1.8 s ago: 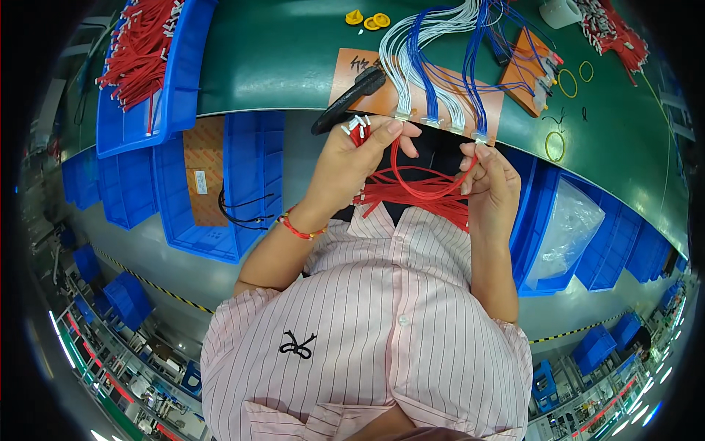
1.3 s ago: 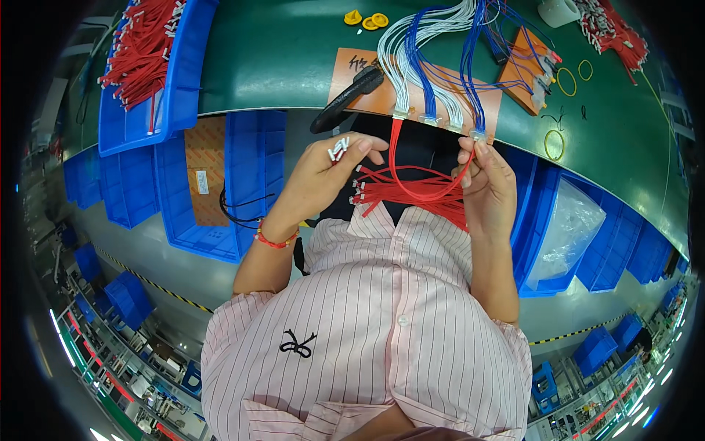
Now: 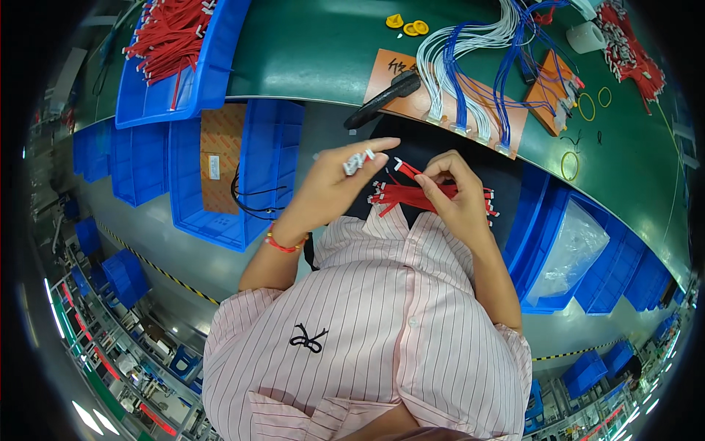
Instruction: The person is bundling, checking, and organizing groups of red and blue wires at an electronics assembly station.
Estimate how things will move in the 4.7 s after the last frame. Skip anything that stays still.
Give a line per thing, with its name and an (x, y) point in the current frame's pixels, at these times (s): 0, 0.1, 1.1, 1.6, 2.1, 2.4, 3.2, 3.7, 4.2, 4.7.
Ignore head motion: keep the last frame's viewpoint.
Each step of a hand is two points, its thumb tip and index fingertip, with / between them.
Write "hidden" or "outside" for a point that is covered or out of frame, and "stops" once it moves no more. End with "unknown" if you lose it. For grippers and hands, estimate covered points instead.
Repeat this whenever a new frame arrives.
bundle of red wires with white connectors: (358, 163) (381, 168) (396, 132) (379, 132) (383, 139) (408, 127) (360, 159) (394, 141) (394, 131) (372, 143)
red cable with white connectors: (412, 172) (424, 167) (445, 198) (450, 200) (451, 205) (452, 206) hidden hidden hidden hidden
red cable with white connectors: hidden hidden hidden hidden hidden hidden (408, 162) (461, 189) (447, 194) (447, 196)
left hand: (385, 160)/(394, 145) (408, 168)/(418, 150) (429, 127)/(442, 147) (414, 129)/(425, 144) (417, 132)/(434, 142) (442, 122)/(456, 151) (388, 151)/(402, 147) (429, 134)/(438, 157) (430, 124)/(447, 141) (406, 135)/(416, 149)
right hand: (422, 183)/(431, 177) (431, 177)/(441, 172) (503, 188)/(488, 181) (503, 158)/(484, 156) (514, 161)/(486, 154) (508, 155)/(478, 153) (416, 179)/(424, 174) (514, 205)/(508, 200) (492, 171)/(477, 163) (503, 159)/(484, 156)

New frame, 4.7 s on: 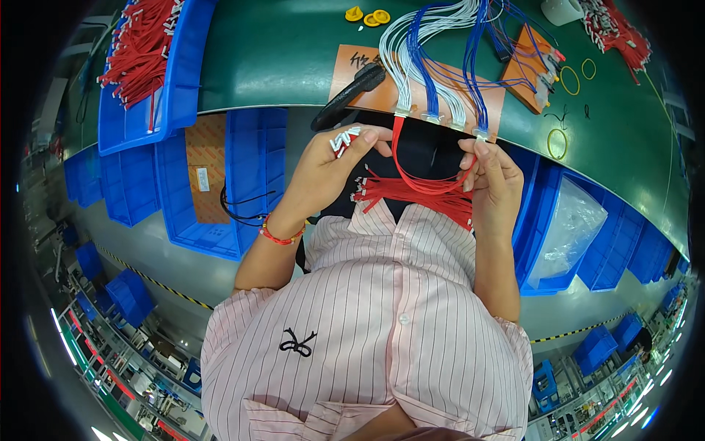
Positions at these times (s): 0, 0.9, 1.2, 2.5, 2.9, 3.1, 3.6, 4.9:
bundle of red wires with white connectors: (344, 142) (375, 128) (284, 153) (367, 132) (362, 129) (358, 143) (355, 147) (342, 133)
red cable with white connectors: (427, 189) (434, 189) (396, 173) hidden hidden hidden hidden hidden
red cable with white connectors: hidden hidden hidden (423, 182) (434, 186) (413, 192) (425, 197) hidden
left hand: (376, 130)/(391, 143) (408, 120)/(422, 149) (323, 131)/(359, 165) (398, 118)/(417, 141) (398, 122)/(414, 140) (394, 136)/(408, 151) (384, 137)/(397, 142) (378, 119)/(399, 153)
right hand: (483, 144)/(463, 142) (484, 142)/(456, 144) (432, 167)/(421, 157) (457, 185)/(452, 179) (494, 179)/(487, 170) (465, 163)/(453, 157) (479, 146)/(462, 149) (476, 159)/(450, 161)

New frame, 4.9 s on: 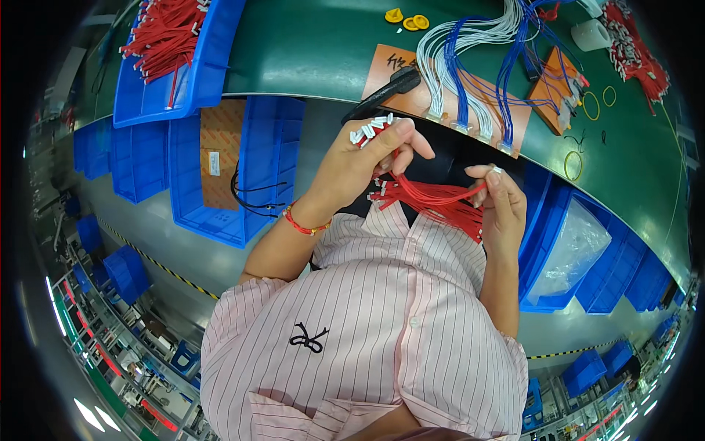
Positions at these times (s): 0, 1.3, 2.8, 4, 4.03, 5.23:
bundle of red wires with white connectors: (370, 131) (398, 127) (290, 175) (395, 131) (394, 131) (392, 122)
red cable with white connectors: hidden hidden hidden (439, 191) (440, 192) (451, 202)
left hand: (407, 122)/(424, 157) (432, 124)/(442, 154) (350, 163)/(360, 150) (429, 124)/(438, 150) (429, 124)/(438, 150) (421, 120)/(439, 138)
right hand: (495, 171)/(469, 171) (507, 152)/(476, 152) (416, 185)/(416, 179) (497, 180)/(485, 174) (495, 177)/(483, 171) (509, 158)/(488, 151)

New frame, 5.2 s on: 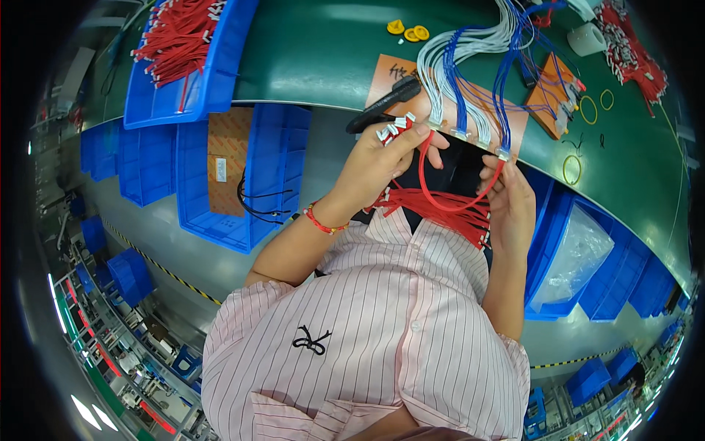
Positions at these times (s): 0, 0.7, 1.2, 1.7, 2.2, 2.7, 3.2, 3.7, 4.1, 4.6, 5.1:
bundle of red wires with white connectors: (395, 130) (315, 147) (376, 176) (395, 153) (390, 149) (392, 139) (390, 138) (389, 131) (394, 132) (402, 133) (301, 139)
bundle of red wires with white connectors: (435, 208) (435, 208) (435, 208) (435, 208) (435, 208) (435, 208) (435, 208) (435, 208) (435, 208) (435, 208) (419, 201)
red cable with white connectors: (452, 208) (408, 177) hidden hidden hidden hidden hidden hidden hidden hidden hidden
red cable with white connectors: hidden hidden (428, 180) (446, 190) (438, 207) (442, 199) (450, 198) (445, 204) (446, 207) (451, 205) (406, 153)
left hand: (423, 129)/(440, 146) (356, 140)/(382, 167) (406, 173)/(420, 157) (426, 146)/(438, 164) (421, 141)/(443, 148) (426, 136)/(434, 149) (422, 134)/(432, 150) (424, 130)/(437, 141) (427, 134)/(442, 144) (433, 131)/(448, 147) (325, 131)/(344, 153)
right hand: (509, 165)/(488, 159) (437, 195)/(430, 187) (431, 187)/(430, 186) (468, 205)/(469, 194) (474, 193)/(464, 192) (485, 202)/(477, 201) (496, 168)/(488, 169) (499, 166)/(489, 167) (504, 166)/(493, 162) (503, 163)/(475, 161) (412, 215)/(421, 167)

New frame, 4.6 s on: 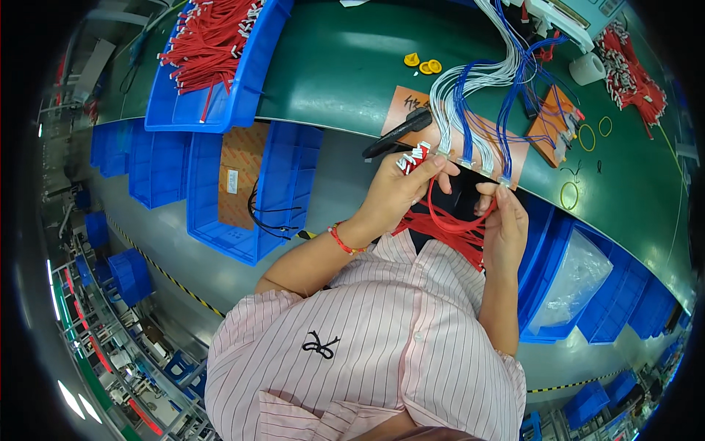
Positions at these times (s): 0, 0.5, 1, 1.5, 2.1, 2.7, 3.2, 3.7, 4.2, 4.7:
bundle of red wires with white connectors: (413, 159) (324, 159) (306, 161) (370, 186) (354, 165) (405, 175) (411, 163) (406, 156) (394, 170) (388, 204)
bundle of red wires with white connectors: (443, 229) (424, 222) (441, 210) (436, 233) (531, 242) (515, 215) (494, 214) (518, 212) stops
red cable with white connectors: (455, 227) (417, 178) hidden hidden hidden hidden hidden hidden hidden hidden
red cable with white connectors: hidden hidden hidden (405, 195) (454, 205) (443, 244) (438, 230) (446, 225) stops
left hand: (441, 158)/(454, 174) (346, 153)/(361, 175) (337, 146)/(350, 145) (397, 180)/(415, 173) (359, 133)/(386, 138) (434, 172)/(447, 171) (440, 160)/(450, 170) (435, 158)/(445, 171) (419, 164)/(425, 163) (384, 204)/(410, 184)
right hand: (504, 189)/(479, 187) (417, 236)/(429, 191) (421, 212)/(426, 198) (419, 238)/(425, 227) (511, 229)/(497, 220) (488, 201)/(471, 193) (478, 203)/(468, 197) (494, 195)/(493, 202) (502, 190)/(500, 200) (498, 190)/(499, 201)

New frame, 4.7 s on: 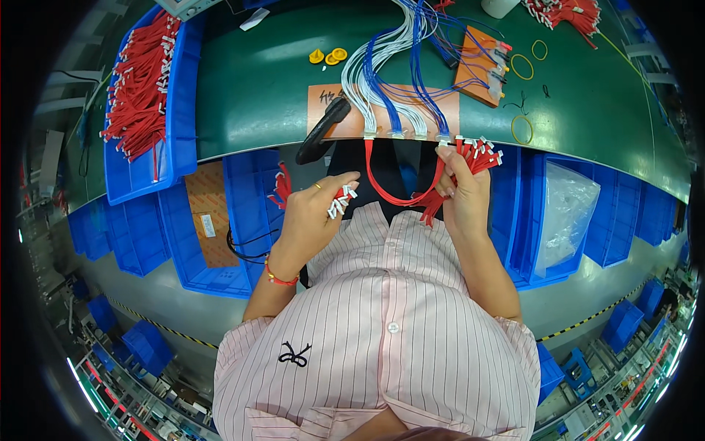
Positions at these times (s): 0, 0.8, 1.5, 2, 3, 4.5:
bundle of red wires with white connectors: (342, 201) (349, 194) (343, 153) (357, 185) (346, 156) (345, 166)
bundle of red wires with white connectors: (474, 160) (475, 160) (485, 175) (466, 183) (455, 196) (478, 161)
red cable with white connectors: hidden hidden hidden hidden (392, 206) (406, 201)
left hand: (339, 202)/(355, 174) (354, 189)/(369, 169) (367, 138)/(390, 150) (394, 176)/(407, 194) (371, 143)/(390, 159) (366, 147)/(388, 151)
right hand: (445, 151)/(449, 161) (449, 150)/(447, 160) (460, 155)/(440, 156) (435, 174)/(426, 167) (419, 210)/(416, 204) (452, 148)/(436, 151)

